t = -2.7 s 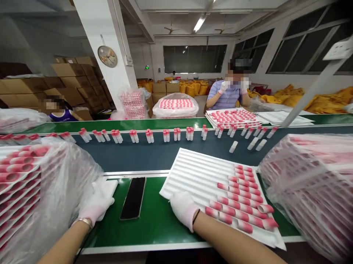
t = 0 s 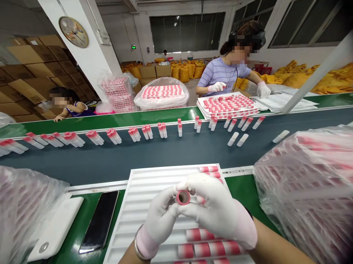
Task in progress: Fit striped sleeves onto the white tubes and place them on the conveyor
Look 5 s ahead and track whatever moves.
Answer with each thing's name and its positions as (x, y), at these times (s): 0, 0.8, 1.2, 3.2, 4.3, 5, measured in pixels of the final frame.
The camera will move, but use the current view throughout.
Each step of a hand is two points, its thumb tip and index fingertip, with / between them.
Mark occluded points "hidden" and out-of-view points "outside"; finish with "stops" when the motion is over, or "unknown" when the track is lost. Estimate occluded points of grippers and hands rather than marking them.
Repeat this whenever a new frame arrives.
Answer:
pink striped sleeve: (183, 197) (176, 194) (179, 188) (159, 125) stops
white tube: (182, 198) (175, 196) (178, 190) (179, 132) stops
pink striped sleeve: (213, 169) (213, 169) (213, 169) (213, 169) (216, 158) (185, 176)
white tube: (233, 139) (233, 139) (233, 139) (233, 139) (194, 154) (179, 180)
left hand: (183, 202)/(188, 195) (176, 198)/(182, 192) (179, 198)/(170, 174) (158, 196)/(162, 188) (196, 159)/(197, 155) (182, 186)/(188, 183)
right hand: (179, 206)/(185, 206) (173, 199)/(182, 205) (177, 195)/(180, 200) (222, 165)/(218, 166) (217, 165)/(213, 158) (181, 186)/(183, 181)

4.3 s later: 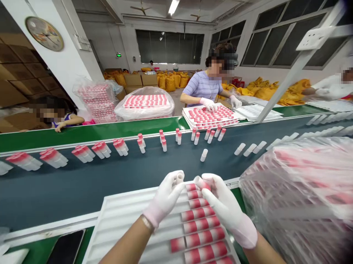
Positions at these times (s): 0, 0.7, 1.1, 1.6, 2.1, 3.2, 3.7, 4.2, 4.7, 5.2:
pink striped sleeve: (202, 183) (159, 237) (154, 255) outside outside (135, 223) (155, 144) (118, 147) stops
white tube: (179, 178) (143, 253) outside outside outside (126, 234) (155, 148) (122, 153) stops
pink striped sleeve: hidden hidden hidden hidden hidden hidden (199, 186) (199, 186) (190, 180) (183, 181)
white tube: (204, 155) (204, 155) (204, 155) (204, 155) (204, 155) (204, 155) (204, 155) (204, 155) (175, 156) (172, 175)
left hand: (182, 182)/(184, 176) (164, 227)/(172, 221) (167, 253)/(172, 250) outside (164, 260)/outside (157, 220)/(158, 197) (162, 145)/(161, 144) (161, 148)/(155, 145) (180, 161)/(180, 157) (177, 188)/(183, 180)
right hand: (204, 189)/(200, 180) (161, 235)/(163, 227) (161, 254)/(163, 260) outside outside (159, 215)/(160, 211) (193, 167)/(193, 163) (201, 183)/(198, 185) (192, 181)/(190, 181) (186, 183)/(179, 183)

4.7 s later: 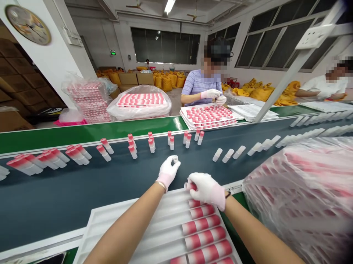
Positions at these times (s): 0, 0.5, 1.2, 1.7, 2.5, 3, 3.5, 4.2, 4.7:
pink striped sleeve: (191, 186) (186, 190) (176, 207) (172, 211) (167, 193) (149, 148) (147, 144) (115, 147) (115, 147)
white tube: (175, 161) (175, 190) (171, 209) (168, 214) (163, 198) (147, 153) (147, 149) (119, 154) (119, 154)
pink striped sleeve: hidden hidden hidden hidden hidden (201, 190) (201, 190) (201, 189) (195, 179)
white tube: (217, 155) (217, 155) (217, 155) (217, 155) (217, 155) (217, 155) (217, 155) (194, 156) (174, 179)
left hand: (179, 164)/(179, 159) (177, 197)/(184, 188) (179, 218)/(180, 214) (175, 220)/(174, 213) (161, 206)/(146, 183) (152, 152)/(150, 149) (151, 147)/(149, 145) (198, 165)/(195, 158) (174, 186)/(172, 174)
right hand: (193, 186)/(191, 186) (188, 192)/(180, 193) (173, 219)/(175, 216) (169, 224)/(168, 226) (158, 205)/(151, 198) (204, 178)/(206, 166) (213, 169)/(208, 165) (204, 187)/(202, 188) (197, 183)/(195, 183)

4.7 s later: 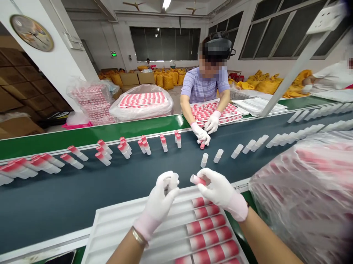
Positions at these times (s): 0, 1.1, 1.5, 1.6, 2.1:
pink striped sleeve: (198, 180) (164, 235) outside outside (172, 190)
left hand: (176, 188)/(174, 175) (169, 237)/(174, 235) outside/(163, 253) outside/(158, 234) (173, 223)/(145, 189)
right hand: (201, 184)/(198, 184) (160, 248)/(156, 241) outside outside (172, 185)/(171, 181)

